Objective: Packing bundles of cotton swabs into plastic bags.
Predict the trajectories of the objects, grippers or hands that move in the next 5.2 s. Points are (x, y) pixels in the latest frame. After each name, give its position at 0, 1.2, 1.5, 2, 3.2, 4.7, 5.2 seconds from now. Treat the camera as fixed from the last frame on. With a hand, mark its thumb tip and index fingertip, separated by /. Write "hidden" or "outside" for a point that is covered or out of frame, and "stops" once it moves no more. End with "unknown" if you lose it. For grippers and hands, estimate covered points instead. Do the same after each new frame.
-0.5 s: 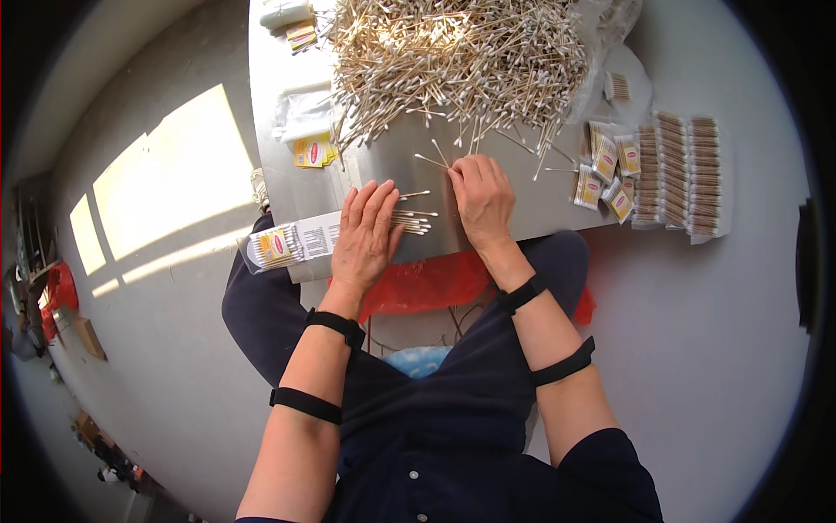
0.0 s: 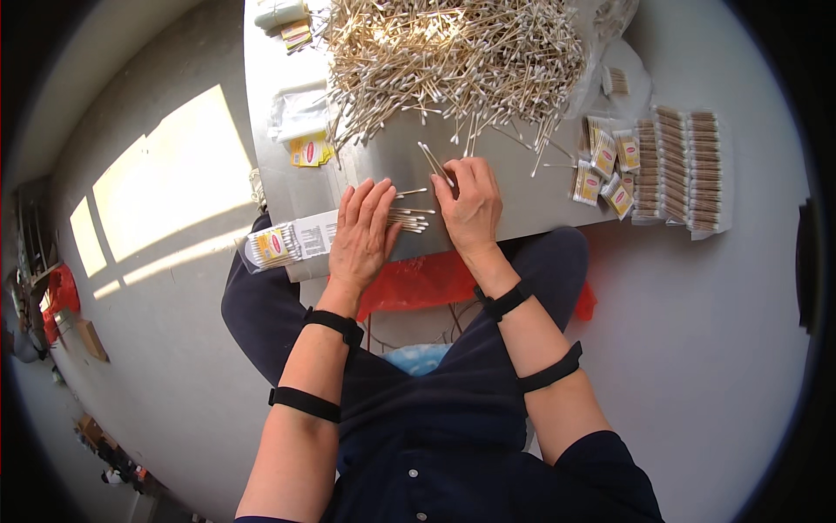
row of cotton swabs: (402, 216) (401, 211) (398, 202) (387, 204) stops
left hand: (396, 224)/(396, 186) (408, 229)/(389, 181) (408, 223)/(381, 175) (381, 214)/(341, 177) (354, 195)/(332, 161) (396, 240)/(375, 195) (391, 239)/(375, 194)
right hand: (445, 174)/(451, 171) (444, 206)/(443, 196) (444, 212)/(443, 192) (431, 197)/(427, 169) (418, 189)/(415, 161) (421, 200)/(415, 187) (411, 190)/(406, 177)

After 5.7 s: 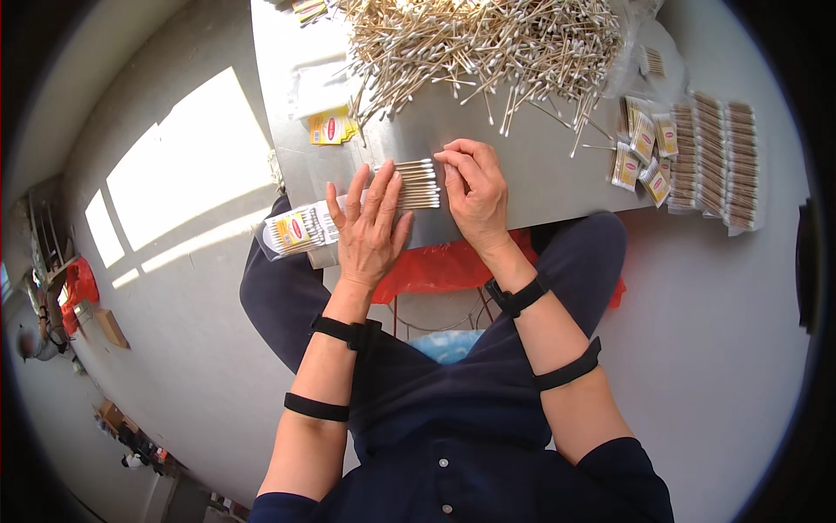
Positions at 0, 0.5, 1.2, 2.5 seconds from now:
row of cotton swabs: (409, 184) (404, 184) (404, 186) (358, 215)
left hand: (404, 214)/(398, 172) (395, 213)/(392, 171) (364, 172)/(353, 136) (324, 202)/(306, 174)
right hand: (451, 167)/(442, 156) (438, 198)/(423, 182) unknown

